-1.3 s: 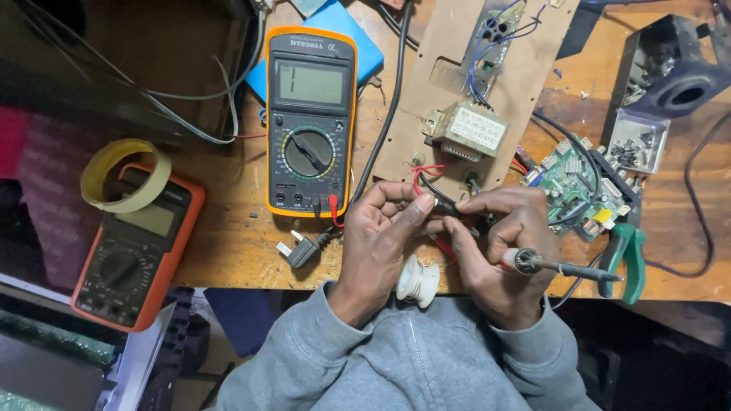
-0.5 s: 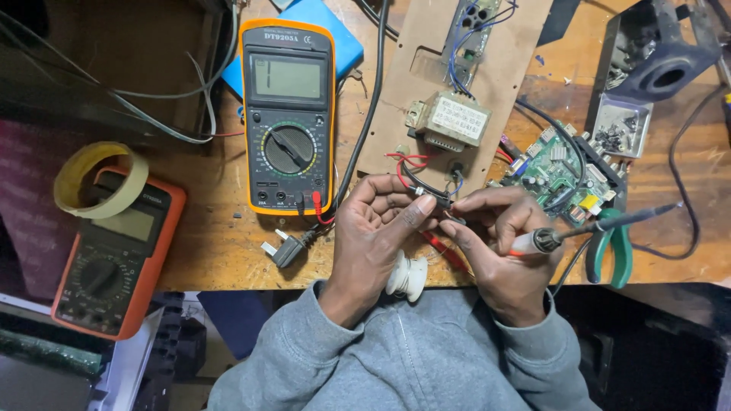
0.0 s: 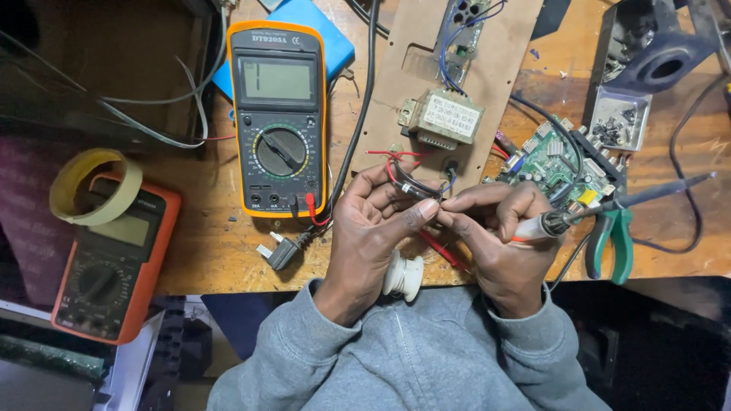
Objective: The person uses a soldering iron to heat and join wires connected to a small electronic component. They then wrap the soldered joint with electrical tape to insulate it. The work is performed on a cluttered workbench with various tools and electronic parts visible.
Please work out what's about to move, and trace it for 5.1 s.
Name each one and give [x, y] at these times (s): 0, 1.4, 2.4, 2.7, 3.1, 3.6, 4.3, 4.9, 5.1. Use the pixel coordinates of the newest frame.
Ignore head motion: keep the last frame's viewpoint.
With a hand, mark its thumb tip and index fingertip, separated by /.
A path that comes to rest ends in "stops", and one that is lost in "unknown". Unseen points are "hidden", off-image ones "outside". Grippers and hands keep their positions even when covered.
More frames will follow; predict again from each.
soldering iron: [543, 226] [559, 216] [543, 202] [531, 201] [522, 204] [529, 199] [534, 202] [581, 202] [565, 210]
bunch of red, blue and black wires: [418, 190] [428, 189] [446, 183] [450, 184] [451, 185] [456, 171] [453, 171] [445, 172] [446, 172]
left hand: [430, 209]/[409, 161] [398, 162]/[407, 151] [430, 178]/[427, 178] [431, 183]/[416, 187] [451, 178]/[439, 187] [457, 162]/[446, 165] [448, 170]/[443, 173] [429, 171]/[436, 173] [429, 166]/[435, 172]
right hand: [442, 207]/[498, 230] [480, 195]/[519, 227] [462, 181]/[502, 213] [463, 180]/[500, 212] [455, 179]/[499, 212] [464, 175]/[501, 211] [463, 176]/[502, 210] [579, 206]/[573, 191] [552, 226]/[549, 192]

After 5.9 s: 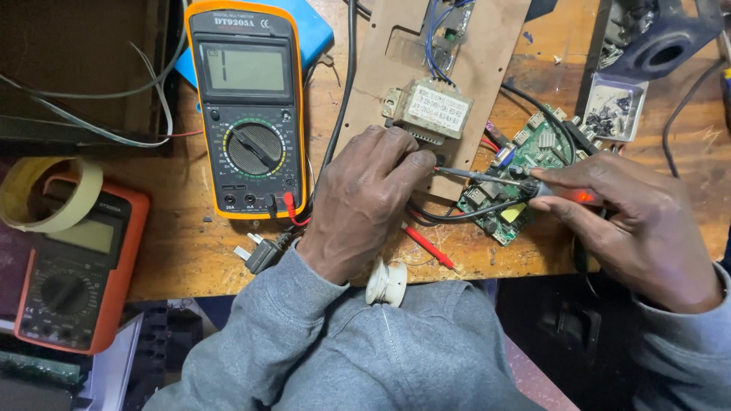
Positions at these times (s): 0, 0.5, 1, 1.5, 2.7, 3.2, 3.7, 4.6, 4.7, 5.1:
soldering iron: [554, 191] [554, 187] [554, 187] [567, 184] [690, 138] [655, 145] stops
roll of pale yellow tape: [50, 195] [50, 195] [50, 195] [50, 195] [50, 195] [50, 195] [50, 195] [33, 190] [35, 204] [363, 204]
bunch of red, blue and black wires: [434, 170] [436, 170] [437, 169] [442, 170] [443, 190] [413, 176] [393, 181] [390, 200] [380, 207] [411, 199]
left hand: [423, 163]/[424, 166] [423, 166]/[424, 166] [423, 162]/[427, 165] [429, 162]/[426, 167] [423, 166]/[430, 173] [381, 181]/[379, 162] [386, 178]/[360, 161] [54, 244]/[34, 218] [66, 253]/[49, 242] [351, 303]/[359, 200]
right hand: [537, 211]/[540, 176] [536, 207]/[537, 171] [541, 210]/[540, 173] [543, 202]/[546, 168] [679, 135]/[709, 121] [671, 154]/outside [403, 198]/[409, 175] [427, 216]/[440, 205] [408, 228]/[421, 219] [384, 264]/[401, 219]

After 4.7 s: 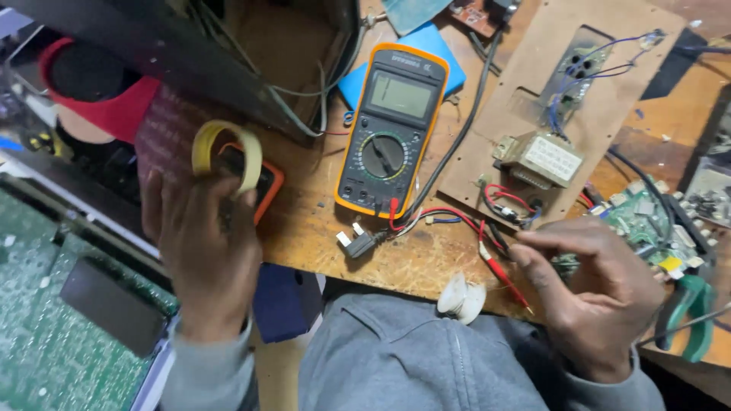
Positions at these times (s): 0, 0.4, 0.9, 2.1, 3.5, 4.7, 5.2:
roll of pale yellow tape: [226, 159] [482, 213] [510, 231] [471, 243] [447, 245] [398, 152] [398, 152]
bunch of red, blue and black wires: [509, 213] [558, 203] [558, 203] [558, 203] [558, 203] [561, 211] [545, 204]
short strip of pale tape: hidden hidden hidden hidden [523, 310] [630, 262] [636, 257]
left hand: [249, 197]/[241, 185] [491, 272]/[496, 203] [533, 277]/[531, 227] [509, 287]/[511, 277] [481, 291]/[492, 258] [533, 206]/[536, 194] [532, 215]/[533, 215]
right hand: [516, 243]/[532, 237] [498, 263]/[524, 227] [547, 263]/[555, 239] [512, 281]/[534, 262] [491, 295]/[509, 269] [555, 231]/[609, 251] [548, 225]/[610, 249]

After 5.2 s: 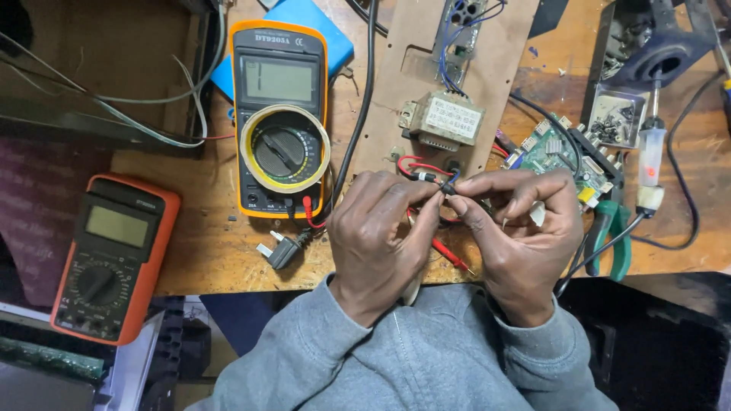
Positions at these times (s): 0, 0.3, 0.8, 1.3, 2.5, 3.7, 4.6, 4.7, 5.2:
bunch of red, blue and black wires: [434, 182] [435, 185] [432, 185] [422, 194] [433, 195] [423, 192] [424, 197] stops
short strip of pale tape: [537, 213] [536, 219] [526, 208] [511, 232] [519, 233] hidden [449, 214] [449, 213] [451, 202]
left hand: [434, 190]/[434, 190] [444, 197]/[437, 202] [414, 183]/[418, 165] [410, 180]/[406, 190] [421, 192]/[420, 181] [420, 197]/[423, 185] [422, 202]/[427, 180] [422, 204]/[428, 181] [427, 206]/[432, 184]
right hand: [453, 197]/[512, 210] [453, 193]/[513, 215] [445, 194]/[503, 210] [437, 207]/[488, 232] [452, 198]/[503, 235] [428, 200]/[477, 238] [447, 210]/[440, 195] [439, 211]/[433, 166] [432, 208]/[447, 165]

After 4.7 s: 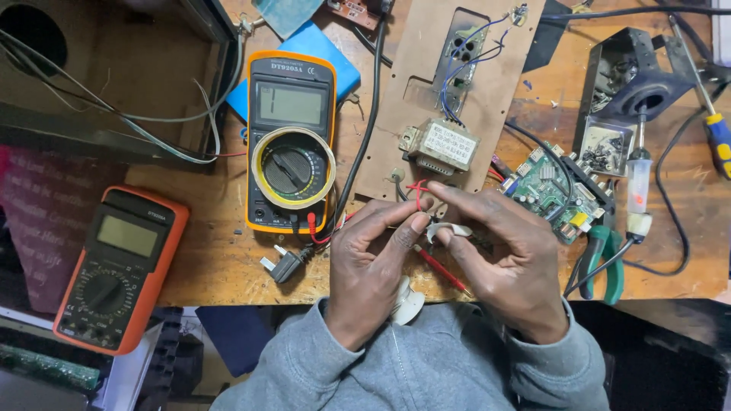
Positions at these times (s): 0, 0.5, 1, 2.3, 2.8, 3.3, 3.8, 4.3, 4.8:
short strip of pale tape: [448, 229] [450, 219] [442, 210] [438, 211] [437, 220] [431, 222] [426, 226] [421, 220] [410, 224]
left hand: [423, 220]/[428, 200] [427, 223]/[432, 202] [424, 220]/[427, 200] [430, 213]/[420, 222] [434, 208]/[409, 186] [427, 204]/[406, 185] [416, 211]/[390, 180] [417, 226]/[388, 186] [408, 224]/[374, 200]
right hand: [438, 228]/[433, 185] [432, 224]/[446, 185] [433, 223]/[446, 213] [440, 222]/[462, 204] [446, 227]/[450, 226] [415, 248]/[425, 231] [430, 220]/[437, 217] [433, 228]/[447, 207] [416, 234]/[423, 236]

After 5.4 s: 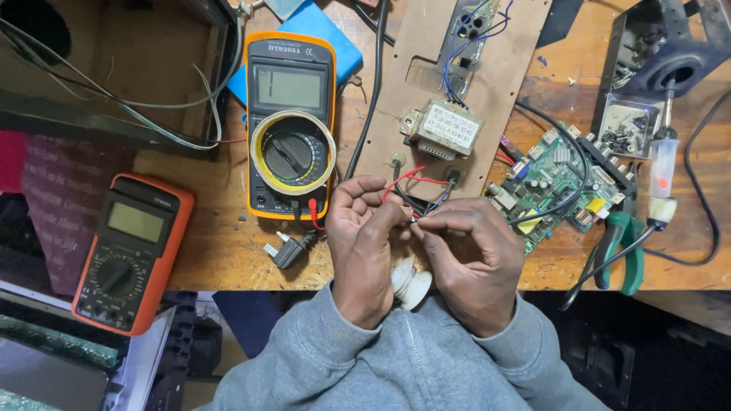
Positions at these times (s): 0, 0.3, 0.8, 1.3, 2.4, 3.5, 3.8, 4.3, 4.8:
roll of pale yellow tape: [292, 152] [292, 152] [292, 152] [292, 152] [292, 152] [342, 216] [326, 247] [348, 262] [331, 259]
left hand: [409, 212]/[383, 185] [408, 212]/[391, 181] [407, 215]/[413, 210] [414, 207]/[411, 223] [410, 214]/[414, 229] [332, 272]/[372, 239] [360, 285]/[351, 285] [381, 309]/[386, 285] [368, 294]/[363, 273]
right hand: [418, 218]/[423, 217] [424, 216]/[429, 217] [426, 217]/[433, 218] [421, 214]/[428, 215] [416, 219]/[424, 211] [387, 241]/[395, 236] [395, 305]/[397, 292] [402, 288]/[406, 280] [378, 290]/[383, 288]

